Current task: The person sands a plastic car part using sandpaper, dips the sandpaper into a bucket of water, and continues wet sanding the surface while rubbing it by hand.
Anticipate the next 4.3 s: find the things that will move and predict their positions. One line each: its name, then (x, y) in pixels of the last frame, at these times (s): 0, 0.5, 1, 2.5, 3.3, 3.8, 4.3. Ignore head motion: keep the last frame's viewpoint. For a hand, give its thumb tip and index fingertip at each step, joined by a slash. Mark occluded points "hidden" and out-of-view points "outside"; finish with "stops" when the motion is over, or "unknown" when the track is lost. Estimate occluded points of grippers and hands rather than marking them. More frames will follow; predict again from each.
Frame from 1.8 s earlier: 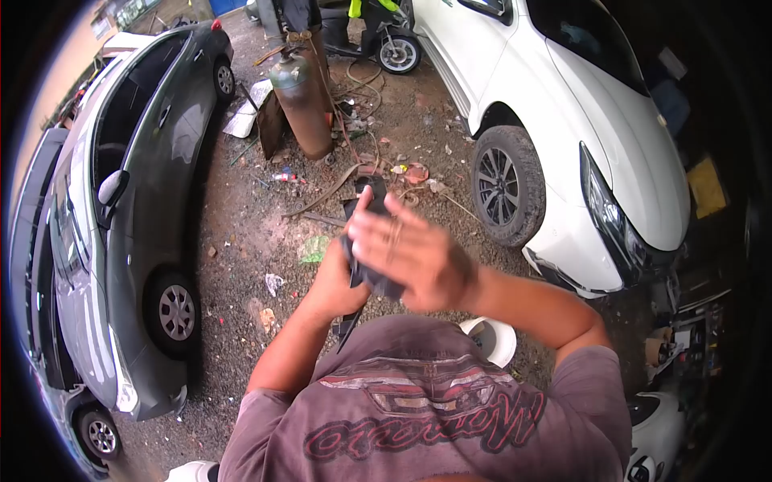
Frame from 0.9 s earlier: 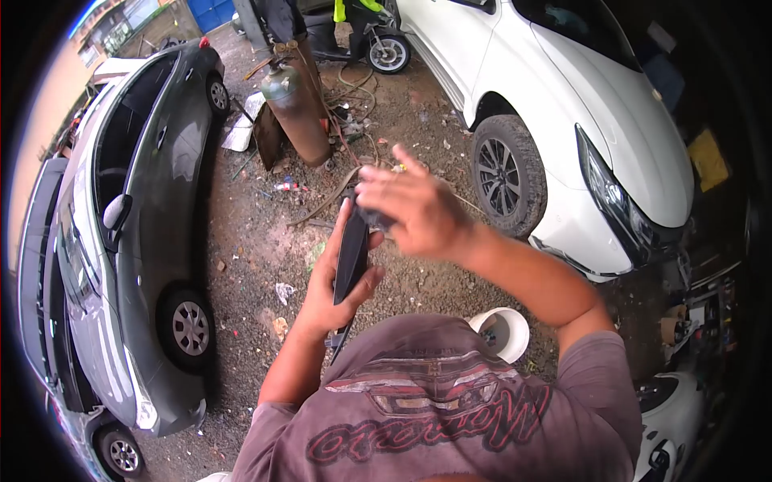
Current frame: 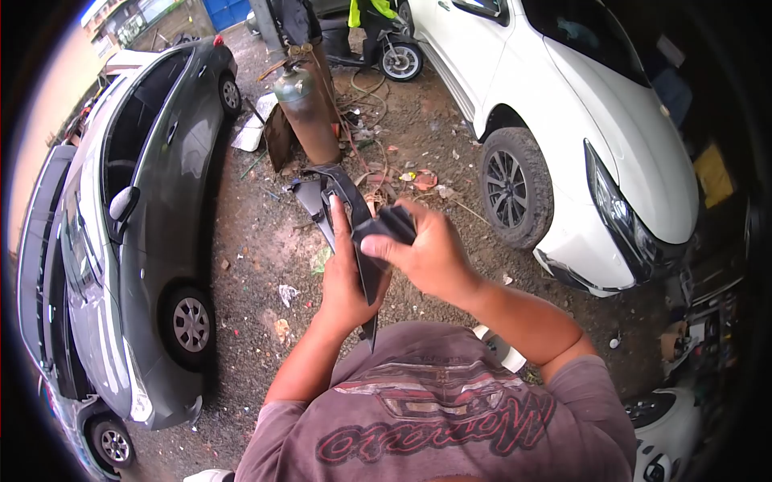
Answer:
black plastic fog light bezel: (355, 231) (336, 221) (343, 218) (268, 211) (232, 208) (227, 231) (232, 318)
dark gray sandpaper sheet: (386, 229) (372, 240) (365, 189) (266, 178) (225, 193) (292, 155) (233, 305)
left hand: (379, 265)/(328, 199) (369, 247)/(303, 188) (366, 251)/(324, 188) (290, 222)/(260, 166) (261, 235)/(228, 176) (247, 266)/(230, 221) (270, 378)/(221, 317)
right hand: (366, 245)/(383, 237) (347, 248)/(359, 243) (346, 199)/(367, 203) (249, 183)/(271, 178) (205, 203)/(229, 199) (274, 152)/(289, 168) (213, 303)/(223, 296)

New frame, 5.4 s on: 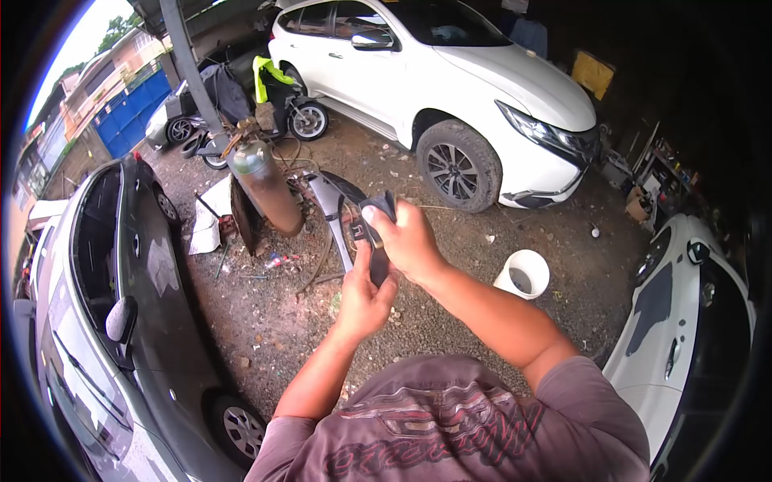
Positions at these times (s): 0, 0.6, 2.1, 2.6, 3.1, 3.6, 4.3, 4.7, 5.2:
black plastic fog light bezel: (362, 228) (387, 190) (394, 195) (416, 203) (424, 208) (426, 219) (435, 216) (434, 214) (418, 213)
dark gray sandpaper sheet: (379, 210) (409, 189) (456, 192) (464, 178) (439, 195) (440, 185) (445, 173) (442, 198) (483, 191)
left hand: (388, 278)/(374, 242) (425, 243)/(406, 200) (425, 243)/(403, 207) (440, 246)/(411, 200) (445, 259)/(428, 212) (446, 262)/(428, 215) (450, 260)/(435, 221) (450, 265)/(433, 219) (414, 268)/(395, 217)
right hand: (366, 216)/(370, 221) (400, 185)/(403, 196) (454, 178)/(451, 172) (463, 184)/(458, 172) (453, 223)/(437, 198) (447, 214)/(434, 192) (449, 200)/(441, 181) (452, 240)/(443, 221) (494, 181)/(491, 176)

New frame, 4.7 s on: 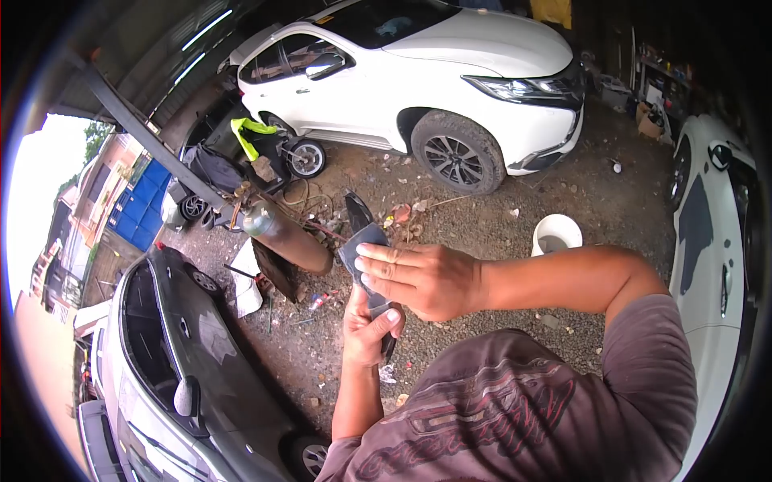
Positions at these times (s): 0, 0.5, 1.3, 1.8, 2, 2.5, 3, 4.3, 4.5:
black plastic fog light bezel: (372, 265) (360, 267) (390, 279) (394, 274) (399, 268) (399, 261) (388, 262) (379, 270) (372, 263)
dark gray sandpaper sheet: (364, 254) (437, 207) (373, 217) (385, 197) (360, 233) (360, 239) (350, 242) (353, 216) (387, 155)
left hand: (398, 313)/(378, 266) (363, 326)/(346, 274) (357, 308)/(359, 283) (366, 299)/(363, 251) (374, 296)/(371, 255) (359, 290)/(359, 287) (346, 289)/(358, 259) (298, 294)/(349, 236) (291, 298)/(337, 238)
right hand: (388, 291)/(372, 276) (443, 192)/(441, 186) (384, 253)/(357, 241) (376, 230)/(361, 218) (370, 281)/(351, 265) (373, 281)/(354, 272) (365, 285)/(342, 276) (363, 242)/(344, 237) (391, 127)/(380, 134)

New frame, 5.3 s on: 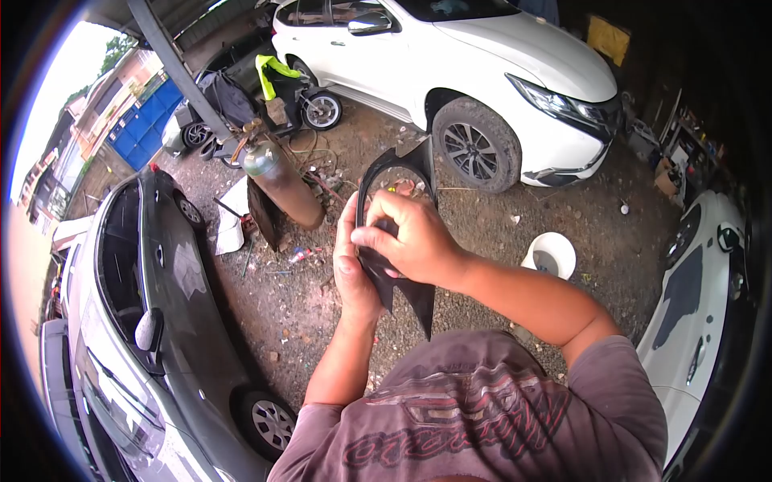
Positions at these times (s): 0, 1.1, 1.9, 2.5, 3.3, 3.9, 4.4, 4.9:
black plastic fog light bezel: (398, 231) (406, 224) (408, 235) (408, 247) (388, 251) (380, 249) (389, 247) (380, 241)
dark gray sandpaper sheet: (379, 251) (367, 244) (374, 189) (385, 219) (400, 261) (386, 290) (377, 278) (383, 287)
left hand: (334, 267)/(361, 201) (359, 268)/(374, 211) (405, 288)/(364, 211) (383, 279)/(361, 213) (328, 230)/(350, 214) (335, 227)/(348, 208) (340, 224)/(351, 200) (335, 224)/(343, 201)
right hand: (356, 236)/(372, 230) (347, 243)/(361, 229) (355, 184)/(379, 181) (365, 163)/(385, 159) (359, 220)/(369, 225) (371, 275)/(378, 261) (353, 257)/(369, 249) (358, 267)/(372, 253)

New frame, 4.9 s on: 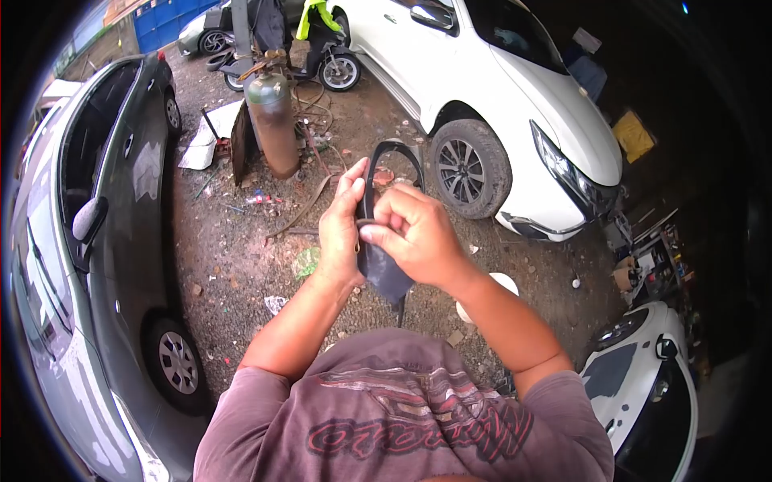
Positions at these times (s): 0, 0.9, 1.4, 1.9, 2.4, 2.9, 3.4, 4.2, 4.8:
black plastic fog light bezel: (391, 217) (421, 210) (421, 220) (418, 219) (420, 214) (419, 222) (411, 215) (392, 209) (397, 218)
dark gray sandpaper sheet: (384, 264) (440, 215) (419, 248) (391, 217) (378, 243) (437, 178) (473, 147) hidden hidden
left hand: (356, 181)/(368, 161) (403, 243)/(392, 188) (373, 202)/(399, 186) (366, 205)/(396, 210) (365, 196)/(392, 202) (365, 198)/(386, 186) (363, 204)/(383, 216) (369, 201)/(384, 188) (372, 202)/(388, 201)
right hand: (365, 234)/(387, 226) (451, 182)/(455, 188) (411, 213)/(422, 212) (391, 178)/(409, 188) (377, 216)/(391, 221) (446, 143)/(454, 153) (468, 151)/(471, 134) (403, 199)/(397, 151) (393, 187)/(400, 137)

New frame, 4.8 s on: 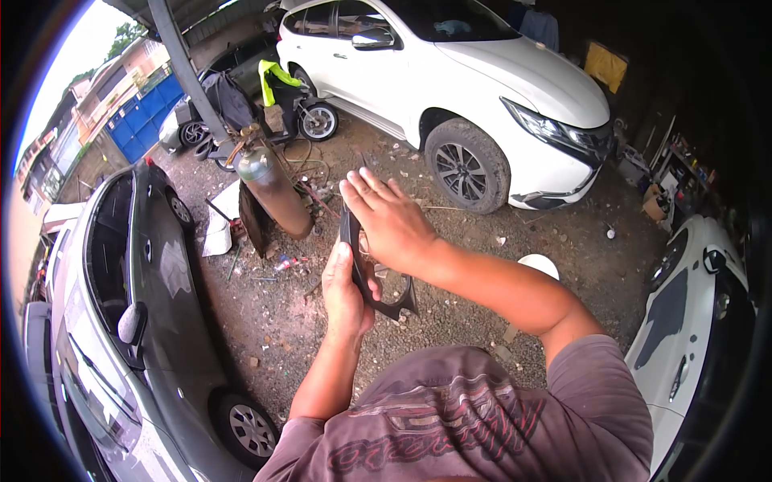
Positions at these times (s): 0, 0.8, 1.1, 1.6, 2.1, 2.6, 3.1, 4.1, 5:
black plastic fog light bezel: (370, 248) (377, 267) (367, 260) (360, 262) (369, 264) (386, 261) (383, 264) (384, 256) (374, 252)
left hand: (342, 244)/(359, 237) (369, 250)/(384, 237) (361, 250)/(373, 234) (349, 249)/(360, 234) (347, 252)/(365, 246) (352, 253)/(370, 258) (349, 252)/(371, 259) (344, 270)/(361, 246) (382, 288)/(363, 236)
right hand: (360, 224)/(348, 181) (391, 240)/(374, 208) (383, 253)/(364, 219) (376, 250)/(355, 221) (372, 243)/(359, 213) (371, 237)/(368, 197) (366, 239)/(363, 202) (451, 199)/(440, 181) (378, 241)/(366, 200)

